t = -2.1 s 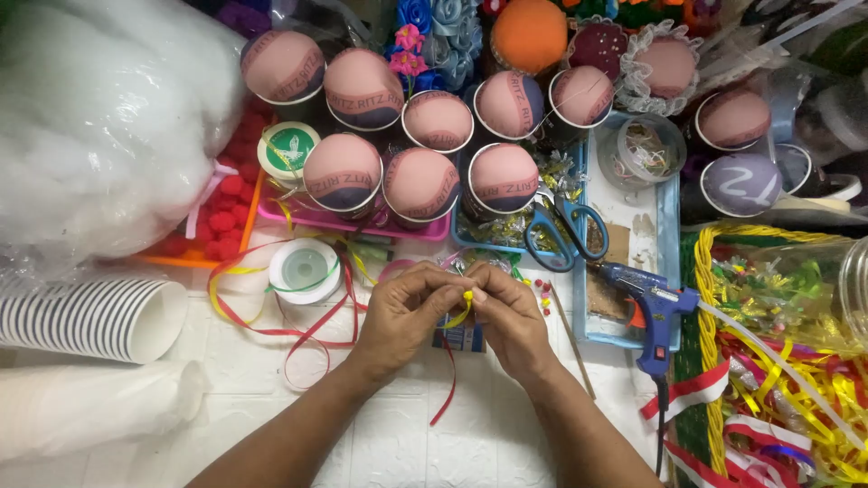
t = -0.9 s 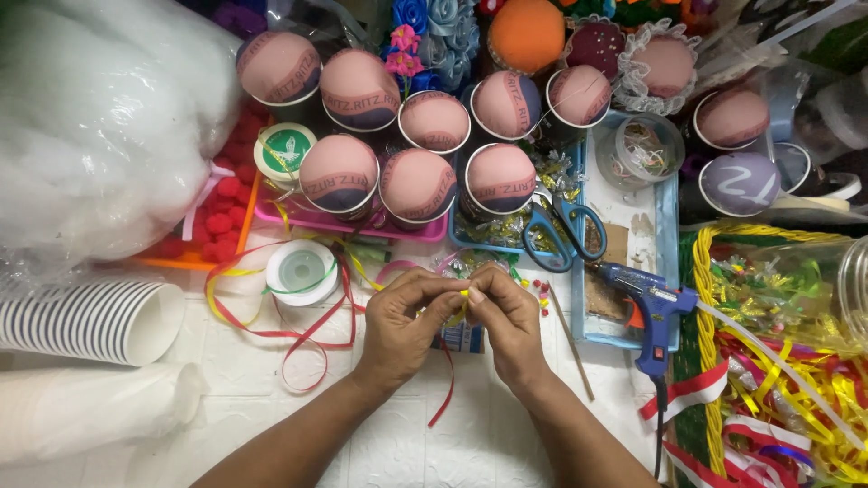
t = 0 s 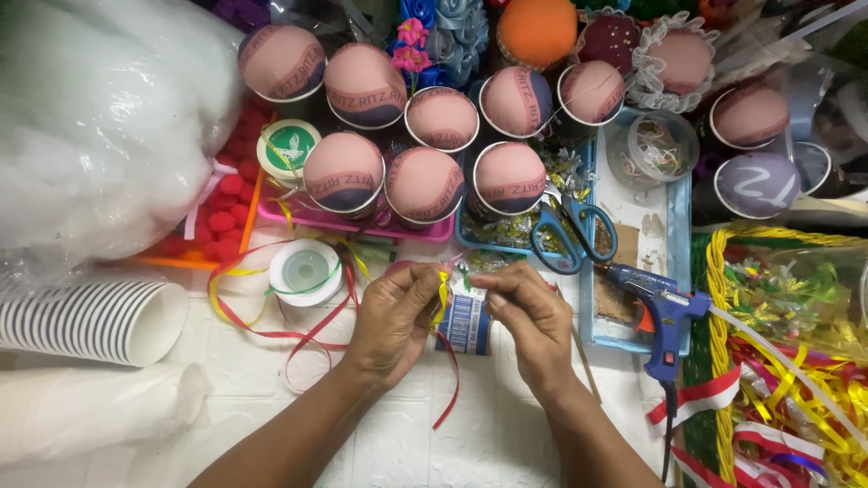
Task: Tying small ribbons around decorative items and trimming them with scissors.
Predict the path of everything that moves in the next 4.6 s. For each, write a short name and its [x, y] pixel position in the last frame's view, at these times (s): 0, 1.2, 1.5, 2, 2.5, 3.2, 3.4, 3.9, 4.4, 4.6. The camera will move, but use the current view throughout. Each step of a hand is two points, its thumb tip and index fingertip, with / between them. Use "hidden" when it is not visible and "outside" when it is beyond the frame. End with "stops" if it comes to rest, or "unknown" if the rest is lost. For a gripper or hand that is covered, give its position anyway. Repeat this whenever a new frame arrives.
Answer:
short yellow ribbon: [442, 294] [468, 318] [467, 317] [459, 303] stops
sewing needle with thread: [464, 277] [479, 303] [477, 302] [476, 291] [468, 291] stops
left hand: [439, 273]/[450, 272] [467, 300]/[478, 297] [465, 299]/[475, 294] [454, 281]/[466, 277] [449, 288]/[459, 284] stops
right hand: [494, 295]/[473, 278] [483, 313]/[520, 239] [480, 307]/[513, 234] [486, 289]/[480, 296] [488, 297]/[472, 296] [489, 300]/[470, 295] [491, 300]/[471, 295] [494, 301]/[476, 300] [475, 305]/[470, 310] [475, 305]/[471, 310]

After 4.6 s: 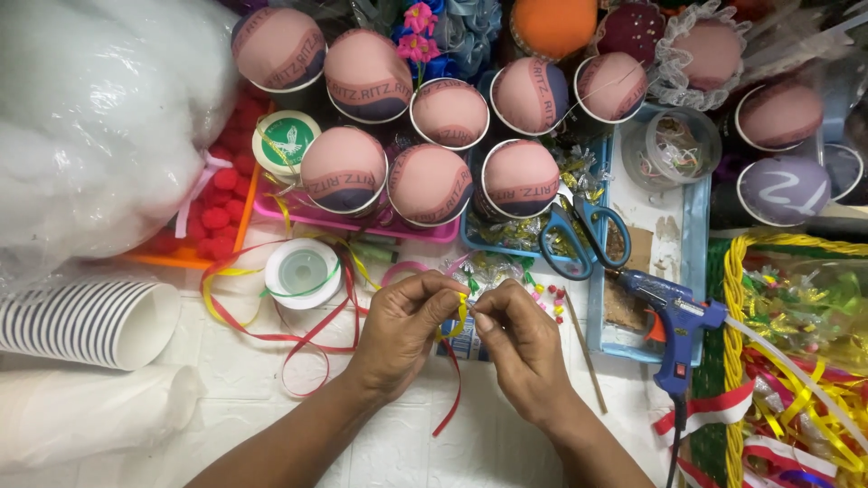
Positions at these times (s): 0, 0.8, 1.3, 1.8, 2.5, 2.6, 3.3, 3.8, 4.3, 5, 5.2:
sewing needle with thread: [471, 306] [469, 309] [468, 307] [471, 308] [470, 307] [471, 307] [469, 307] [467, 298] [473, 304] [474, 296] [496, 289]
left hand: [454, 296]/[461, 290] [456, 299]/[462, 294] [453, 294]/[459, 289] [454, 296]/[459, 288] [455, 296]/[463, 289] [456, 297]/[462, 290] [459, 298]/[465, 299] [457, 292]/[460, 293] [465, 305]/[470, 306] [462, 294]/[469, 291] [467, 301]/[473, 297]
right hand: [481, 315]/[476, 319] [480, 316]/[475, 318] [478, 316]/[474, 316] [486, 317]/[478, 318] [482, 316]/[475, 317] [480, 314]/[476, 318] [477, 316]/[476, 320] [471, 310]/[471, 319] [477, 314]/[478, 323] [482, 300]/[469, 315] [506, 290]/[495, 272]

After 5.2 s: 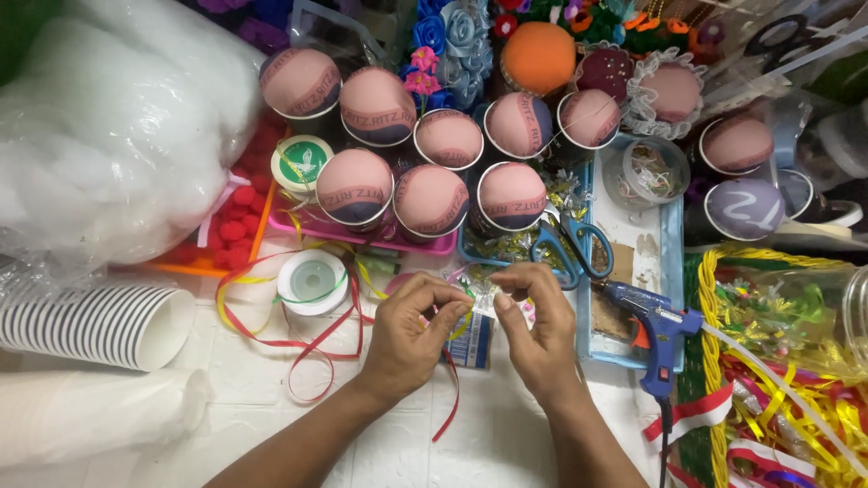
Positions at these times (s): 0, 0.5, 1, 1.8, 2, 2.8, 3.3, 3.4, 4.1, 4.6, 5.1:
sewing needle with thread: [492, 291] [535, 295] [649, 289] [485, 311] [480, 309] [475, 308] stops
right hand: [501, 292]/[491, 277] [540, 300]/[536, 306] [650, 295]/[651, 303] [497, 314]/[488, 314] [491, 313]/[484, 309] [488, 314]/[479, 305] stops

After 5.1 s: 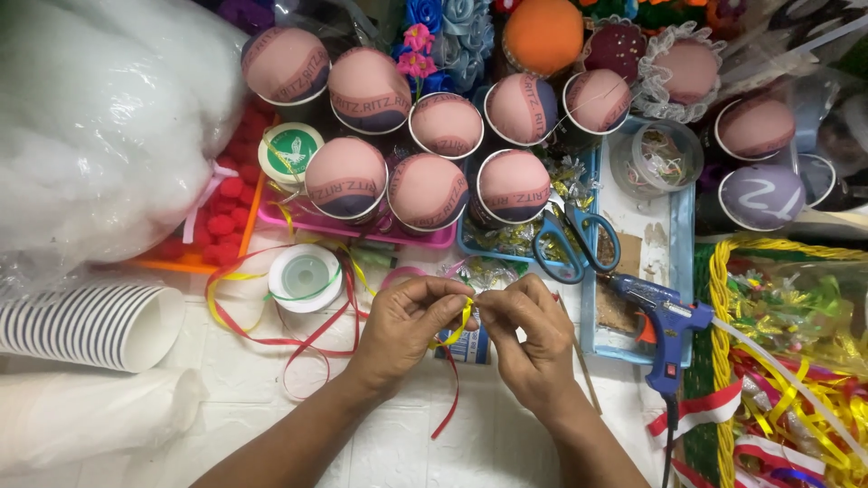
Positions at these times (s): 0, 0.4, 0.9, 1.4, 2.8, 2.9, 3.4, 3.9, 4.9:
short yellow ribbon: [464, 320] [464, 320] [462, 322] [462, 319] [456, 310] [457, 311] [467, 316] [499, 285] [517, 266]
sewing needle with thread: [473, 301] [474, 301] [474, 304] [478, 298] [476, 297] [473, 296] [504, 300] [550, 299] [550, 262]
left hand: [462, 299]/[472, 293] [461, 300]/[471, 292] [459, 303]/[468, 295] [465, 300]/[472, 288] [456, 287]/[468, 273] [456, 292]/[467, 275] [467, 297]/[476, 283] [500, 266]/[509, 249] [520, 241]/[526, 227]
right hand: [482, 308]/[477, 301] [482, 306]/[475, 301] [482, 307]/[475, 304] [487, 300]/[489, 280] [491, 298]/[477, 306] [484, 304]/[474, 314] [530, 303]/[506, 304] [576, 291]/[550, 296] [582, 266]/[551, 260]

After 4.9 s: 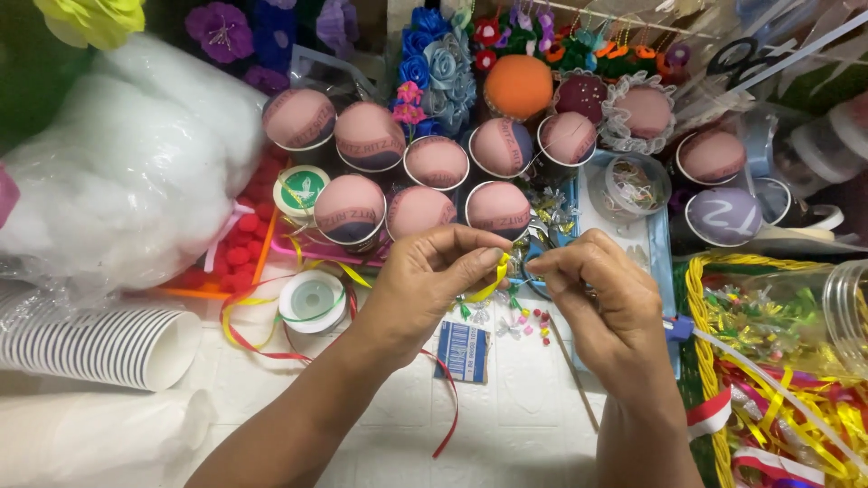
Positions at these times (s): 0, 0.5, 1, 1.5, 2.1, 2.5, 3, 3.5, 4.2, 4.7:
short yellow ribbon: [499, 275] [494, 273] [494, 272] [493, 272] [490, 269] [493, 274] [491, 269] [491, 272] [487, 270] [480, 265]
sewing needle with thread: [523, 266] [510, 258] [505, 254] [504, 253] [509, 257] [506, 256] [494, 250] [613, 250] [709, 241] [698, 229]
left hand: [500, 252]/[505, 242] [494, 251]/[504, 245] [493, 251]/[502, 244] [490, 251]/[501, 246] [488, 248]/[499, 244] [495, 252]/[503, 246] [494, 254]/[499, 244] [490, 251]/[497, 251] [485, 256]/[491, 251] [477, 244]/[493, 237]
right hand: [550, 268]/[523, 264] [541, 263]/[510, 256] [537, 262]/[504, 253] [537, 265]/[510, 252] [522, 260]/[513, 263] [514, 259]/[509, 258] [501, 255]/[492, 243] [621, 255]/[618, 258] [703, 244]/[712, 251] [691, 235]/[698, 244]

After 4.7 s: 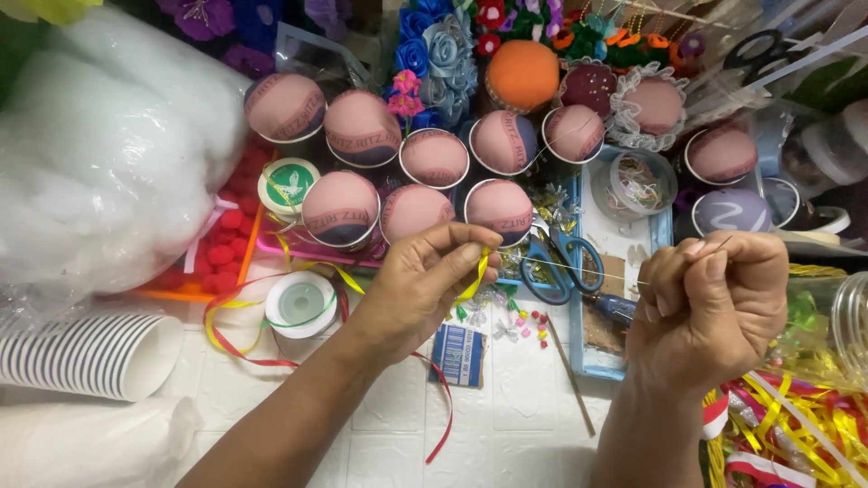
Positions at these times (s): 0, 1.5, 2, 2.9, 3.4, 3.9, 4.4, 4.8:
sewing needle with thread: [717, 245] [716, 258] [531, 268] [605, 250] [513, 269] stops
right hand: [709, 252]/[715, 261] [706, 264]/[710, 274] [541, 270]/[531, 274] [616, 251]/[621, 255] [529, 272]/[524, 275] stops

